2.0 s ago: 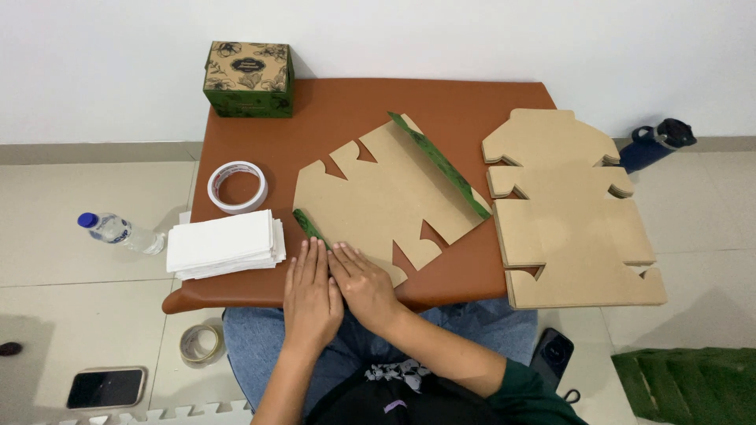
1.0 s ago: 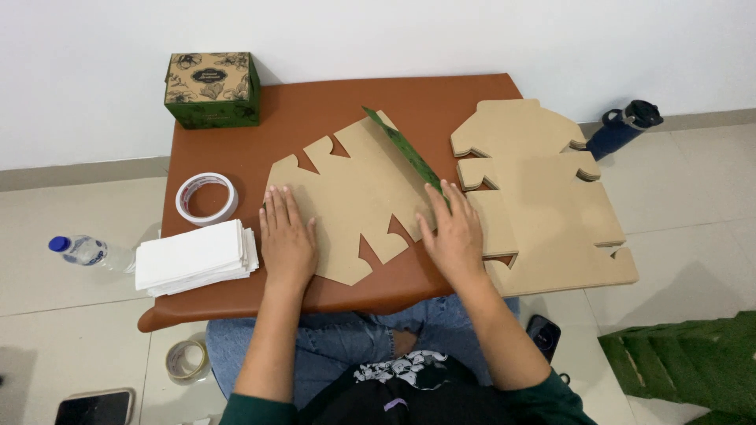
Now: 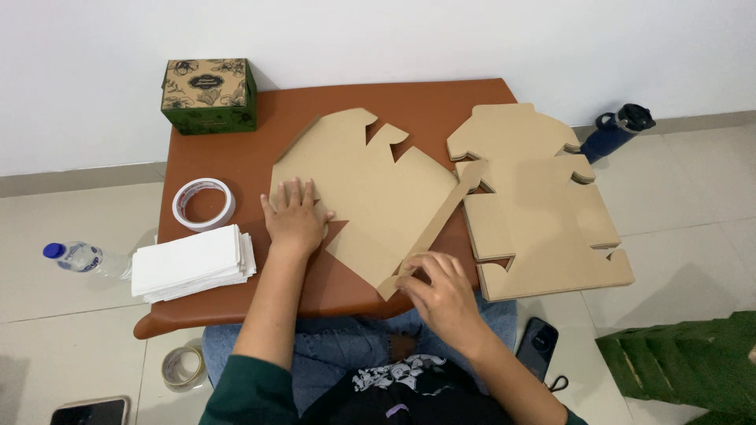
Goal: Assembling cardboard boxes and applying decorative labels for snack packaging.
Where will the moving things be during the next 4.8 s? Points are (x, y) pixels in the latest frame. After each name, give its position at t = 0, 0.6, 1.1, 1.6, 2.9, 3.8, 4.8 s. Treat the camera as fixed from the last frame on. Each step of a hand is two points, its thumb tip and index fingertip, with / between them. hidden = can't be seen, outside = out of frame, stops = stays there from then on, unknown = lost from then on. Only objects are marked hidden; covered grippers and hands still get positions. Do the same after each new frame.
green and brown cardboard box blank: (369, 196) (347, 186) (352, 205) (362, 201) (353, 210) stops
left hand: (328, 212)/(308, 183) (290, 169)/(286, 142) (377, 301)/(369, 259) (376, 297)/(358, 250) (374, 312)/(373, 271) (331, 325)/(299, 290) (379, 317)/(356, 273)
right hand: (405, 284)/(399, 282) (371, 266)/(354, 253) (425, 279)/(415, 269) (390, 281)/(392, 260) (376, 322)/(382, 274) stops

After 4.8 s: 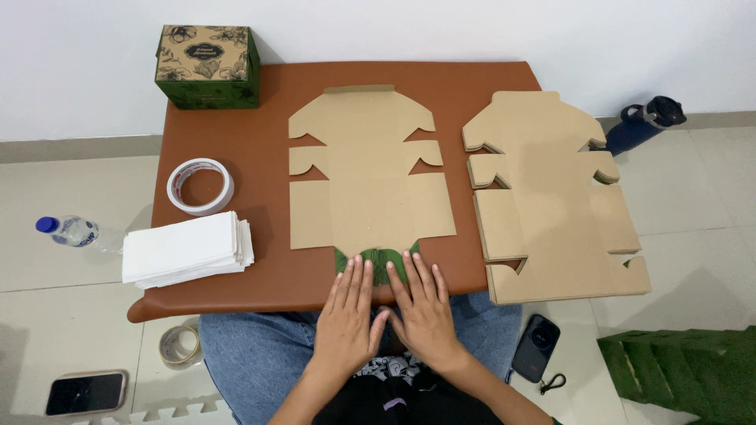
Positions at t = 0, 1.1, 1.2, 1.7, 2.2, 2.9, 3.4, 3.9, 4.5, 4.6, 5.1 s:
green and brown cardboard box blank: (369, 191) (358, 193) (359, 193) (359, 194) (356, 195) (357, 198) (357, 207) (362, 203) stops
left hand: (387, 311)/(366, 264) (380, 292)/(391, 262) (381, 292)/(393, 262) (381, 294)/(393, 261) (382, 293)/(389, 260) (385, 297)/(387, 259) (325, 296)/(284, 269) (367, 296)/(342, 259) (363, 263)/(351, 226) (361, 243)/(348, 210) (392, 256)/(394, 224)
right hand: (383, 310)/(390, 265) (423, 272)/(431, 247) (424, 266)/(435, 244) (397, 276)/(413, 237) (399, 259)/(394, 234) (375, 229)/(386, 193) (370, 284)/(379, 231) (368, 284)/(379, 229) (368, 286)/(368, 238) (368, 286)/(368, 238) (397, 252)/(408, 209)

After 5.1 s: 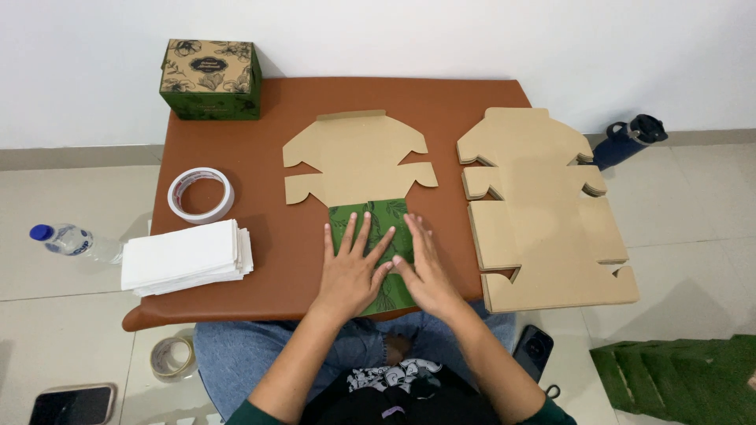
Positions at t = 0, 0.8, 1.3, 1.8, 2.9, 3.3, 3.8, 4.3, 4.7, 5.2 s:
left hand: (393, 262)/(394, 231) (391, 261)/(390, 236) (382, 258)/(372, 223) (329, 225)/(290, 197) (354, 200)/(337, 174) (381, 219)/(376, 194) (384, 223)/(380, 194) (382, 226)/(379, 197) (376, 223)/(379, 192) (325, 176)/(309, 153)
right hand: (398, 258)/(408, 215) (389, 216)/(394, 187) (372, 210)/(385, 185) (362, 235)/(376, 194) (360, 237)/(373, 196) (385, 217)/(387, 186) (383, 171)/(394, 152) (372, 146)/(380, 130) (386, 161)/(387, 153) (381, 240)/(391, 200)

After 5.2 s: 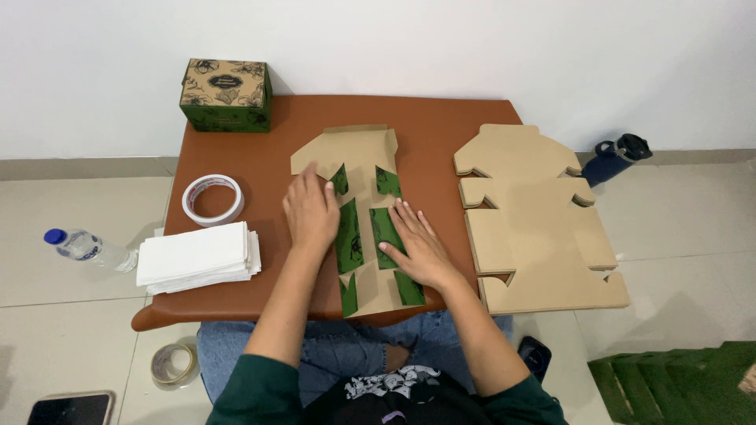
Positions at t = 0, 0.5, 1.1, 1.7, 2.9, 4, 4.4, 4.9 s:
green and brown cardboard box blank: (366, 217) (364, 217) (367, 218) (367, 223) (366, 203) (356, 193) (356, 193) (350, 197)
left hand: (328, 185)/(314, 164) (311, 171)/(281, 147) (330, 169)/(302, 139) (340, 159)/(330, 142) (300, 189)/(278, 178) (373, 224)/(375, 227) (373, 224)/(378, 226) (373, 230)/(380, 236)
right hand: (381, 245)/(391, 208) (380, 246)/(390, 210) (379, 247)/(388, 211) (379, 251)/(389, 214) (434, 282)/(445, 288) (419, 246)/(418, 245) (416, 247)/(415, 241) (413, 247)/(408, 246)

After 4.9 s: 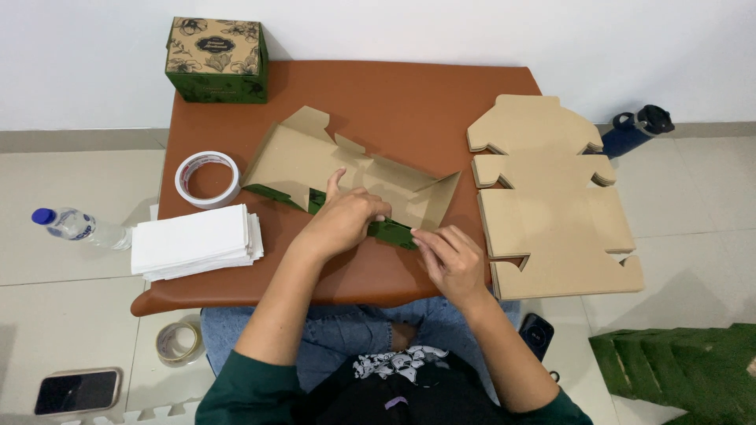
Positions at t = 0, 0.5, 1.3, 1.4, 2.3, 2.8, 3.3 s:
green and brown cardboard box blank: (353, 179) (354, 174) (375, 176) (381, 175) (378, 167) (373, 185) (370, 187)
left hand: (377, 214)/(384, 221) (385, 225)/(392, 220) (372, 235)/(375, 240) (367, 231)/(371, 236) (397, 263)/(406, 229) (378, 272)/(383, 279) (375, 272)/(379, 281)
right hand: (420, 236)/(415, 235) (449, 227)/(430, 209) (469, 234)/(446, 220) (468, 238)/(456, 226) (434, 260)/(430, 245) (446, 247)/(415, 231) (433, 238)/(415, 221)

